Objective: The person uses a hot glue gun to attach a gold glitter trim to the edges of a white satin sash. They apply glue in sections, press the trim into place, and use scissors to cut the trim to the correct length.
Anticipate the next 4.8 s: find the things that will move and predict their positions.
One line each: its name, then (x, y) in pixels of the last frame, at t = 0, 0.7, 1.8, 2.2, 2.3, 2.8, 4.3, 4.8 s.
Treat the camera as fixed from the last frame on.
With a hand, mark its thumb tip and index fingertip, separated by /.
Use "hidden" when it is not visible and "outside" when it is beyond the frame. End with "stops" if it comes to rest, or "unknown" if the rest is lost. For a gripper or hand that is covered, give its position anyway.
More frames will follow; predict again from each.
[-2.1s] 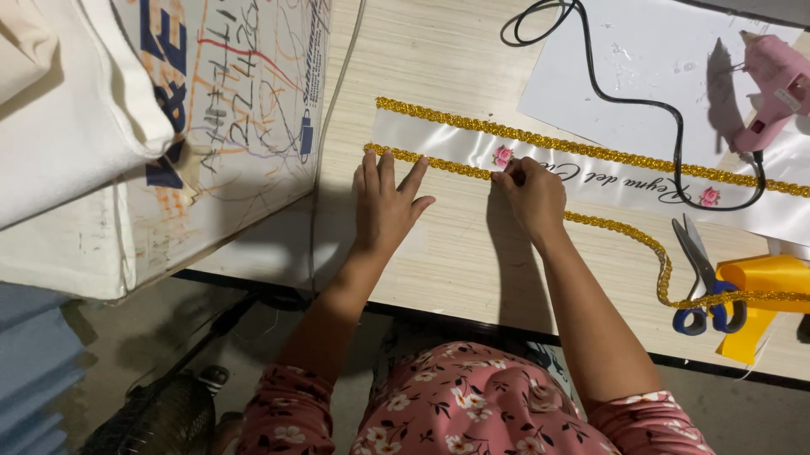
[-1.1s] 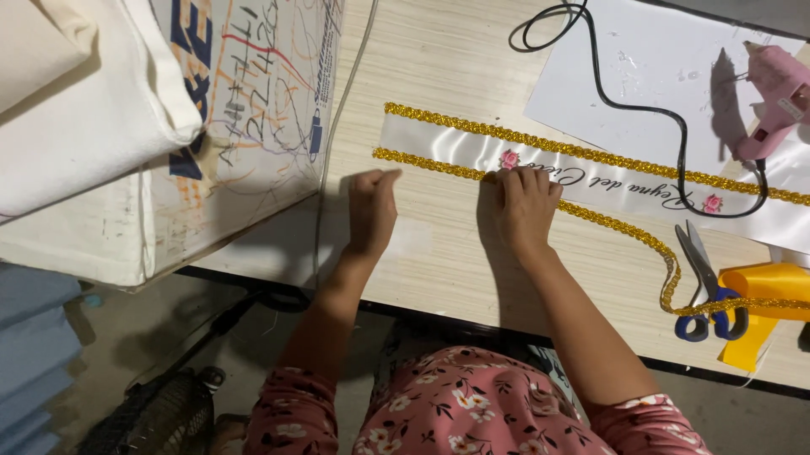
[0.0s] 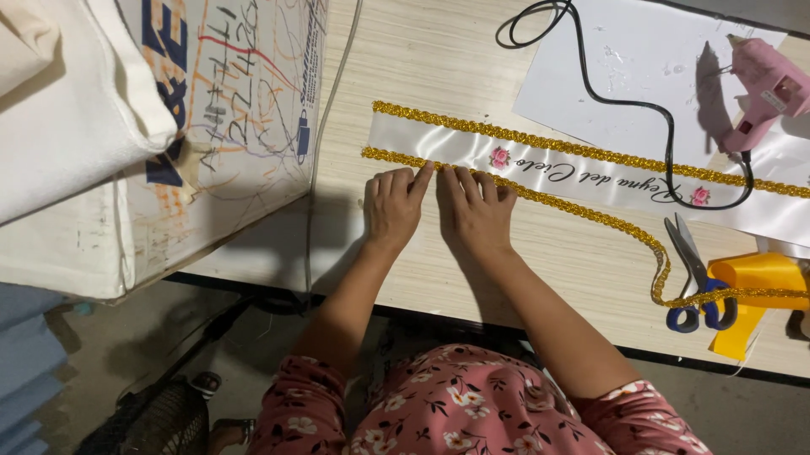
long gold glitter trim: (557, 202) (557, 201) (563, 209) (564, 212) (563, 211) (566, 208) (608, 224) (589, 214)
left hand: (415, 182)/(431, 160) (401, 175)/(413, 154) (402, 164)/(394, 163) (396, 194)/(397, 186) (392, 192)/(392, 182) (373, 159)/(369, 146) (629, 200)/(609, 206) (513, 201)/(518, 188)
right hand: (455, 195)/(451, 166) (455, 196)/(452, 165) (482, 202)/(481, 177) (484, 203)/(483, 177) (484, 203)/(483, 177) (493, 194)/(492, 176) (648, 194)/(636, 197) (659, 262)/(678, 249)

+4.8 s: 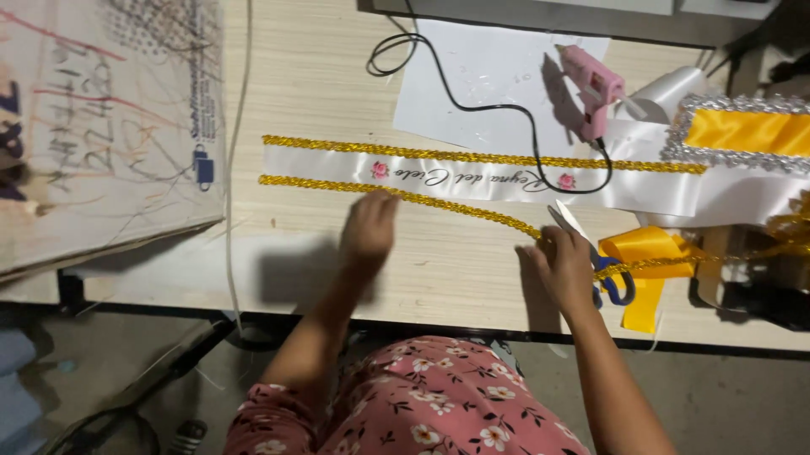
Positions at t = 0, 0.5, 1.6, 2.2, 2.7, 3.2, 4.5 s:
long gold glitter trim: (462, 209) (446, 198) (395, 235) (372, 235) (330, 243) (360, 231) (380, 255)
pink hot glue gun: (594, 85) (594, 85) (594, 85) (594, 85) (594, 85) (594, 85) (580, 51)
left hand: (393, 207)/(396, 195) (352, 204)/(353, 192) (409, 235)/(388, 227) (352, 203)/(364, 202) (323, 209)/(310, 193) (344, 193)/(340, 188) (368, 198)/(358, 193)
right hand: (533, 242)/(547, 227) (573, 201)/(568, 205) (359, 268)/(346, 261) (412, 224)/(416, 223) (338, 248)/(332, 241) (371, 232)/(363, 207) (579, 76)/(595, 76)

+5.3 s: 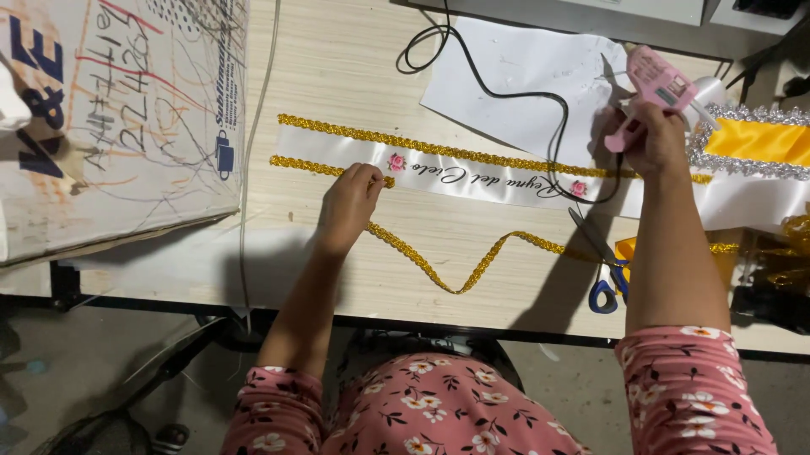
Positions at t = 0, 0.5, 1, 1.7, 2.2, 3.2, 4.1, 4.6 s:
pink hot glue gun: (654, 86) (655, 86) (642, 76) (457, 165) (433, 165) (424, 161) (448, 167) (462, 168)
left hand: (382, 182)/(377, 178) (381, 182)/(377, 178) (378, 182)/(375, 177) (363, 183)/(373, 183) (379, 178)/(372, 176) stops
right hand: (639, 105)/(636, 93) (630, 103)/(629, 84) (615, 112)/(623, 101) (464, 178)/(458, 172) (440, 177)/(445, 173) (429, 178)/(444, 174) (452, 183)/(466, 184) (467, 185)/(480, 188)

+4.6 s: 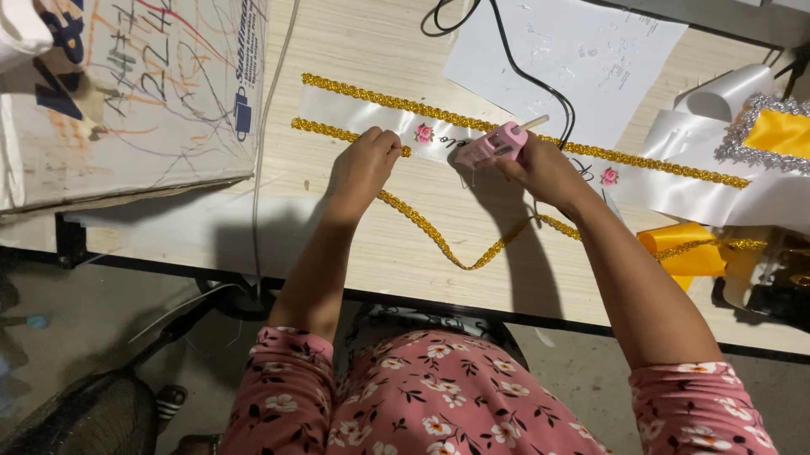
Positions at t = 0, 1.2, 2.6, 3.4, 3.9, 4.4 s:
long gold glitter trim: (418, 220) (421, 221) (413, 211) (491, 188) (494, 175) (493, 174)
pink hot glue gun: (495, 145) (529, 175) (667, 72) stops
left hand: (400, 151)/(395, 150) (399, 154)/(393, 150) (399, 159)/(404, 144) (403, 171)/(415, 152) stops
right hand: (496, 163)/(508, 169) (527, 196)/(547, 185) (420, 177)/(419, 184) (502, 191)/(501, 196) (504, 177)/(512, 184) (500, 176)/(511, 181)

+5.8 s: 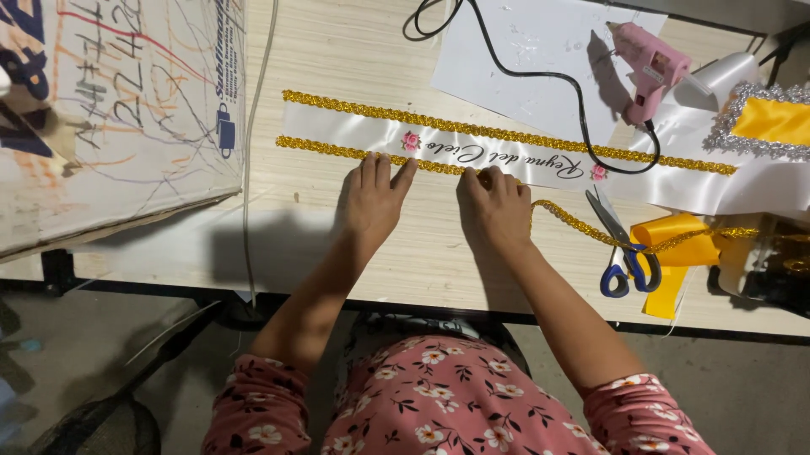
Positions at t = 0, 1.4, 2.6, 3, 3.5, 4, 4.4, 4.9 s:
left hand: (393, 185)/(411, 156) (385, 182)/(392, 163) (340, 148)/(336, 144) (375, 181)/(382, 171) (431, 206)/(424, 170) (442, 214)/(439, 171) (414, 198)/(413, 172) (277, 161)/(265, 154)
right hand: (484, 192)/(471, 168) (423, 196)/(415, 169) (463, 201)/(463, 183) stops

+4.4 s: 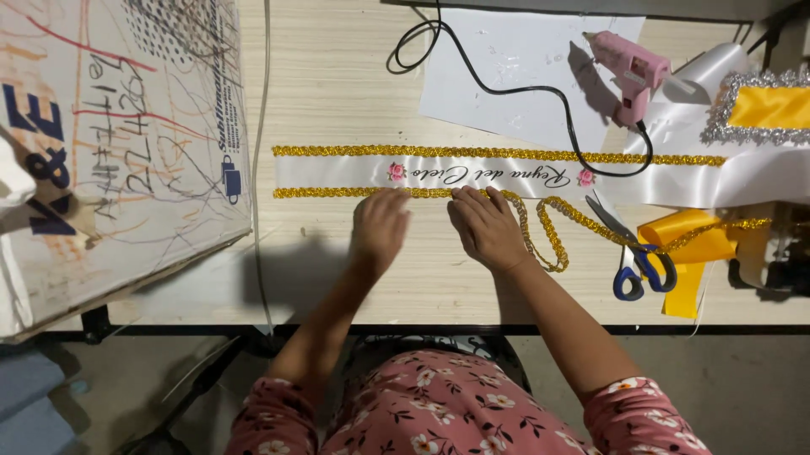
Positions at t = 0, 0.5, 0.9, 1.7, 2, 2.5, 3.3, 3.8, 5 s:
long gold glitter trim: (478, 193) (467, 201) (462, 206) (436, 204) stops
white satin sash with lettering: (492, 174) (484, 178) (478, 184) (472, 197) stops
left hand: (413, 218)/(410, 194) (282, 196)/(271, 191) (297, 195)/(278, 188) (330, 183)/(326, 162) (381, 172)/(398, 142) (393, 169)/(407, 141) (398, 165)/(409, 142) (402, 163)/(416, 146) (370, 226)/(371, 225)
right hand: (455, 215)/(454, 199) (456, 217)/(455, 199) (453, 215)/(448, 202) (440, 182)/(420, 146) (442, 179)/(420, 144) (443, 180)/(420, 144) (449, 172)/(423, 142) (460, 172)/(431, 145) (475, 237)/(472, 239)

